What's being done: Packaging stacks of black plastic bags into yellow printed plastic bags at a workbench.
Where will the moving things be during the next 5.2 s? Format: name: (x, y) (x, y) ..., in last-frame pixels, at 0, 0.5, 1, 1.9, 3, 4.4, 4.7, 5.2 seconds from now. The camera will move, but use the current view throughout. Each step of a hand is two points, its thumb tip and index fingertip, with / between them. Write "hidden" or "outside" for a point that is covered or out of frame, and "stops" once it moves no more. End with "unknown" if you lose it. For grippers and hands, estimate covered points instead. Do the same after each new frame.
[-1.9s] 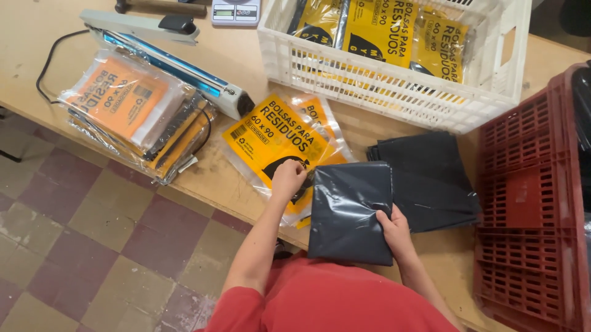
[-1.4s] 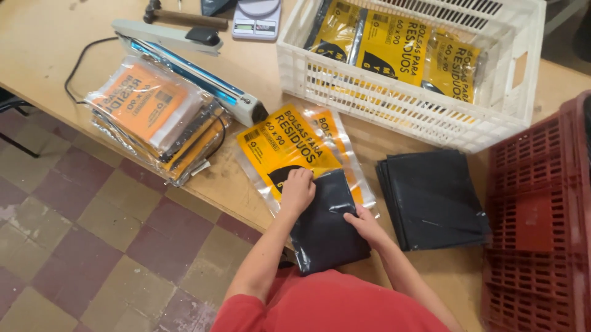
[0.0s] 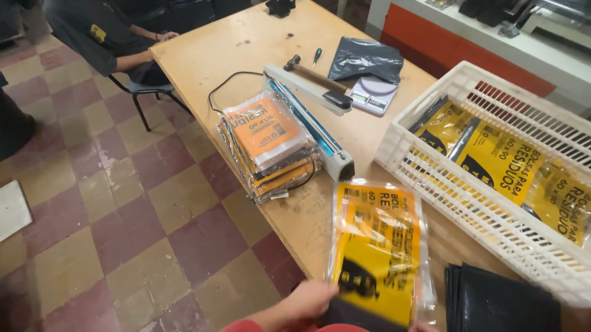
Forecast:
yellow printed plastic bag: (374, 272) (408, 290) (413, 291) hidden (577, 208) stops
folded stack of black bags: (503, 302) (503, 302) (503, 302) (503, 302) outside outside outside outside
yellow printed plastic bag: hidden (418, 260) (418, 260) (418, 260) (406, 246) (387, 242) (386, 237) (382, 233)
left hand: (329, 301)/(332, 298) (393, 308)/(403, 252) (402, 255)/(415, 252) unknown

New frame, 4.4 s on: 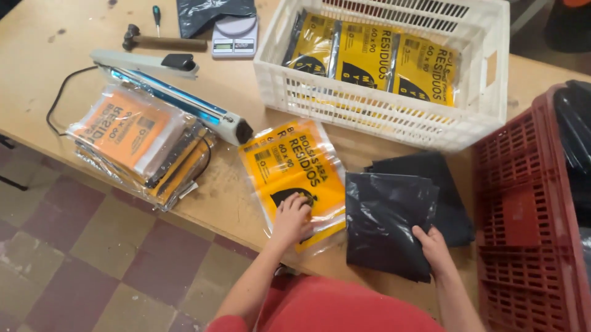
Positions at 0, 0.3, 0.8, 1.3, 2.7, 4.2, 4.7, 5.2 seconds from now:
folded stack of black bags: (390, 224) (363, 240) (361, 251) (354, 251) (312, 234) hidden hidden hidden
yellow printed plastic bag: (297, 183) (296, 178) (291, 176) (284, 174) (281, 171) (338, 67) stops
folded stack of black bags: (441, 184) (441, 184) (441, 184) (441, 184) (441, 184) (420, 199) (365, 209) (333, 232)
yellow printed plastic bag: hidden hidden hidden hidden hidden (325, 213) (304, 173) (291, 172)
left hand: (311, 224)/(307, 216) (313, 211)/(307, 200) (313, 207)/(307, 196) (303, 190)/(302, 194) (269, 230)/(266, 220) (345, 159)/(346, 150) (309, 187)/(304, 164) (323, 201)/(317, 191)
right hand: (412, 226)/(409, 222) (386, 238)/(381, 231) (382, 246)/(379, 243) (379, 239)/(374, 237) (331, 189)/(330, 194) (389, 222)/(396, 210) (339, 240)/(342, 237) (348, 225)/(360, 201)

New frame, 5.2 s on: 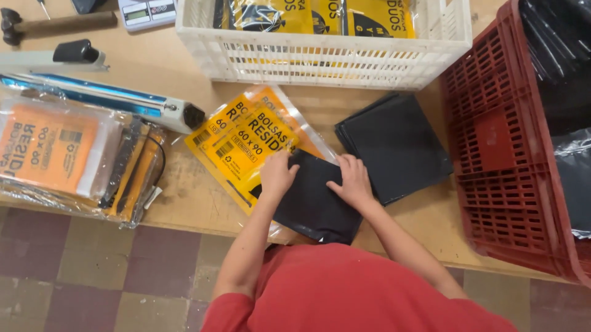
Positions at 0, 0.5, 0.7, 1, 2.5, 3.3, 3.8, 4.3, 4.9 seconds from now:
folded stack of black bags: (316, 198) (358, 173) (356, 188) (343, 206) (305, 207) (306, 204) (321, 242) hidden hidden
yellow printed plastic bag: (257, 148) (264, 160) (258, 150) (264, 144) (258, 142) (254, 146) (306, 192) (336, 193) outside
left hand: (299, 168)/(291, 159) (290, 202)/(286, 193) (290, 192)/(285, 190) (286, 173)/(285, 173) (281, 171)/(283, 170) (259, 196)/(258, 185) (279, 254)/(284, 249) (287, 219)/(303, 199) (389, 22)/outside
right hand: (330, 185)/(337, 158) (386, 164)/(381, 159) (388, 177)/(385, 170) (375, 195)/(371, 189) (320, 187)/(318, 177) (307, 143)/(308, 147) (354, 226)/(362, 230) (379, 236)/(366, 249) (367, 180)/(371, 162)

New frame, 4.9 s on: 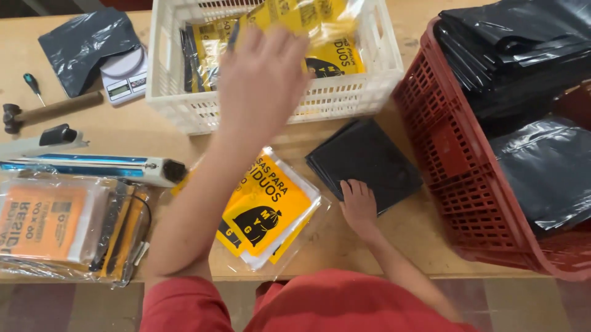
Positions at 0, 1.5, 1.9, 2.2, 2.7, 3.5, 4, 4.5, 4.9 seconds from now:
yellow printed plastic bag: (300, 20) (262, 69) stops
folded stack of black bags: (365, 166) (310, 230) (326, 213) (341, 195) (333, 210) (316, 227) (293, 237) stops
yellow printed plastic bag: (261, 203) (261, 203) (247, 198) (239, 188) (238, 188) (231, 186) stops
left hand: (293, 71)/(297, 53) (273, 227)/(278, 217) (263, 228)/(254, 203) (258, 210)/(234, 194) (266, 205)/(267, 212) (262, 210)/(259, 212) (255, 208)/(251, 208) (251, 216)/(249, 214) (245, 210)/(245, 209)
right hand: (343, 202)/(343, 183) (320, 209)/(327, 175) (344, 196)/(339, 195) (362, 186)/(364, 180) (352, 203)/(353, 188) (336, 217)/(332, 198) (305, 221)/(298, 202) (317, 231)/(315, 210) (316, 235)/(313, 217)

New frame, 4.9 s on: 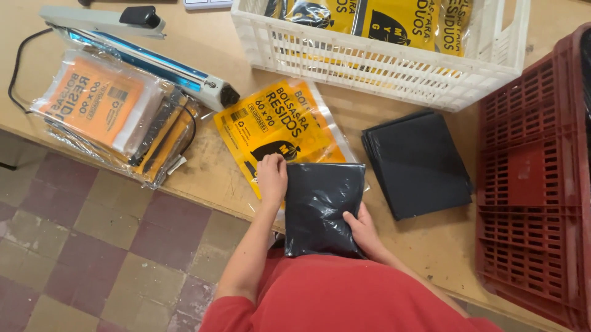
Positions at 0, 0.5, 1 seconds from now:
left hand: (285, 163)/(286, 163) (291, 172)/(292, 173) (296, 180)/(295, 179)
right hand: (345, 213)/(347, 194) (330, 186)/(329, 172) (326, 136)/(325, 141)

